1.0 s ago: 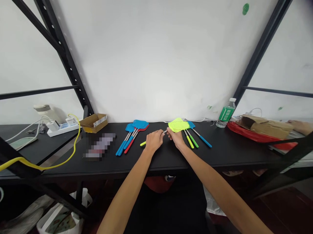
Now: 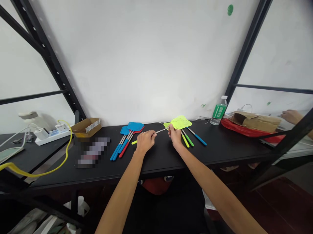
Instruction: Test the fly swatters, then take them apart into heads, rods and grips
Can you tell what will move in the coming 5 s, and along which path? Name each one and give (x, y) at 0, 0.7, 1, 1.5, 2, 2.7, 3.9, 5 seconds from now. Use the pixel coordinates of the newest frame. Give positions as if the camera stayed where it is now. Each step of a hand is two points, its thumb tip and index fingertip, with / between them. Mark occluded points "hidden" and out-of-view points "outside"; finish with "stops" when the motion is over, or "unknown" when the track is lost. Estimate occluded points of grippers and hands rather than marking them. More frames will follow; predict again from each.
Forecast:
neon yellow telescopic fly swatter: (163, 129) (167, 129) (165, 128) (166, 129) (170, 128) (172, 124) (177, 125) (181, 123)
left hand: (155, 134)/(156, 133) (154, 133)/(154, 134) (155, 134)/(155, 134) (158, 134)/(157, 136) (157, 134)/(156, 136) (158, 133)/(157, 135) (153, 133)/(152, 135) (146, 130)/(146, 130)

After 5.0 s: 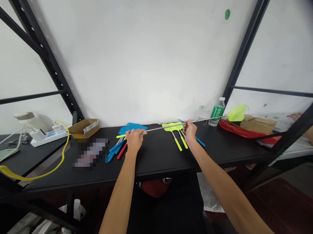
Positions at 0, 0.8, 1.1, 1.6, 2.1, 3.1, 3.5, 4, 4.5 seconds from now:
neon yellow telescopic fly swatter: (180, 124) (163, 125) (160, 128) (139, 131) (131, 133) (131, 135) (157, 134) (183, 133) (181, 131)
left hand: (145, 131)/(145, 131) (152, 131)/(153, 134) (144, 127)/(147, 133) (135, 128)/(136, 133) (125, 130)/(130, 134) (118, 131)/(125, 137) (118, 132)/(122, 138) (118, 132)/(124, 138) (130, 130)/(131, 137)
right hand: (189, 117)/(184, 123) (162, 124)/(161, 125) (160, 128)/(158, 128) (167, 124)/(162, 127) (171, 123)/(163, 127) (186, 120)/(181, 119) (215, 120)/(202, 118) (244, 124)/(229, 119) (231, 122)/(217, 119)

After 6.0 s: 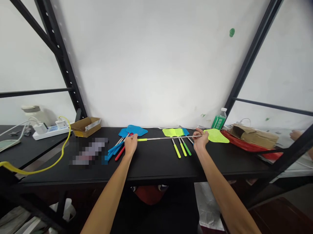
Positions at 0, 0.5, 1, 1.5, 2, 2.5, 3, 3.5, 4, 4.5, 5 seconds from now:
neon yellow telescopic fly swatter: (178, 137) (183, 136) (175, 134) (167, 125) (149, 124) (148, 124) (150, 127) (151, 128) (164, 133) (161, 133) (160, 134)
left hand: (138, 134)/(135, 142) (142, 135)/(137, 143) (149, 138)/(143, 147) (156, 142)/(146, 148) (158, 139)/(150, 147) (157, 138)/(150, 148) (156, 143)/(149, 146) (155, 141)/(152, 144) (156, 141)/(158, 137) (157, 140)/(158, 144) (157, 139)/(157, 144)
right hand: (208, 130)/(198, 129) (210, 128)/(199, 128) (184, 125)/(174, 127) (169, 113)/(158, 121) (146, 107)/(140, 123) (143, 108)/(138, 122) (140, 126)/(138, 136) (147, 137)/(146, 140) (158, 133)/(155, 134) (158, 132)/(154, 135) (162, 132)/(156, 136)

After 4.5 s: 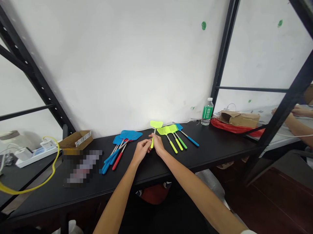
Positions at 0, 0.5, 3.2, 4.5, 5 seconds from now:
neon yellow telescopic fly swatter: (155, 133) (154, 134) (164, 141) stops
blue telescopic fly swatter: (122, 143) (122, 143) (122, 143) (147, 136) (149, 136)
left hand: (152, 141)/(153, 145) (152, 141)/(153, 145) (146, 142)/(147, 145) (148, 135)/(147, 133) (150, 136)/(150, 132)
right hand: (152, 133)/(149, 136) (156, 132)/(151, 138) (128, 216)/(126, 206) (149, 128)/(147, 134) (152, 128)/(149, 135)

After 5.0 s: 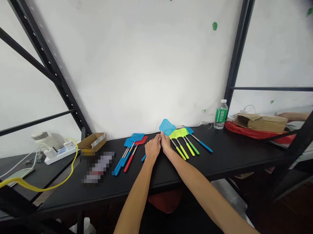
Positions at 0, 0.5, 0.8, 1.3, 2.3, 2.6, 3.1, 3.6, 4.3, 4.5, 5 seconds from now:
blue telescopic fly swatter: (159, 139) (162, 137) (163, 137) (161, 136) (160, 137) (162, 135) (165, 137) (168, 136) (170, 135) (171, 135) (176, 137)
left hand: (160, 139)/(160, 135) (161, 140)/(161, 137) (156, 140)/(158, 140) (157, 140)/(157, 138) (155, 140)/(156, 140) (156, 141)/(157, 140) (158, 141)/(159, 141) (157, 140)/(157, 140) (150, 138)/(150, 138) (149, 138)/(149, 138) (155, 139)/(157, 138)
right hand: (162, 131)/(159, 138) (166, 130)/(161, 137) (173, 129)/(166, 135) (159, 133)/(158, 139) (167, 128)/(163, 134) (156, 135)/(159, 142) (159, 134)/(163, 142) (162, 132)/(163, 139) (168, 130)/(168, 138) (169, 129)/(168, 138) (157, 135)/(160, 143)

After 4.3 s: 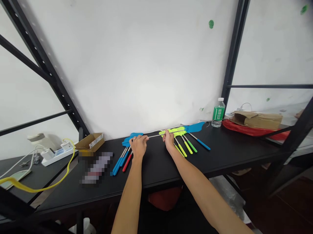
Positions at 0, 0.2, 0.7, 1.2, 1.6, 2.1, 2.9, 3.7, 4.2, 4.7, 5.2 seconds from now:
blue telescopic fly swatter: (167, 134) (168, 134) (174, 135) (174, 134) (172, 132) (178, 133) (180, 137) (172, 136) (168, 135) (163, 136) (147, 138)
left hand: (147, 137)/(148, 137) (147, 137)/(147, 137) (153, 138)/(155, 137) (148, 137)/(149, 136) (144, 137)/(146, 136) (152, 138)/(153, 136) (151, 135)/(154, 141) (131, 137)/(133, 143) (124, 139)/(127, 144) (126, 136)/(131, 141) (130, 135)/(132, 142)
right hand: (166, 129)/(166, 136) (166, 128)/(166, 137) (155, 134)/(158, 142) (157, 132)/(159, 139) (165, 128)/(166, 137) (157, 132)/(158, 141) (159, 131)/(159, 140) (154, 134)/(155, 142) (158, 132)/(161, 139) (160, 132)/(161, 139) (159, 130)/(157, 136)

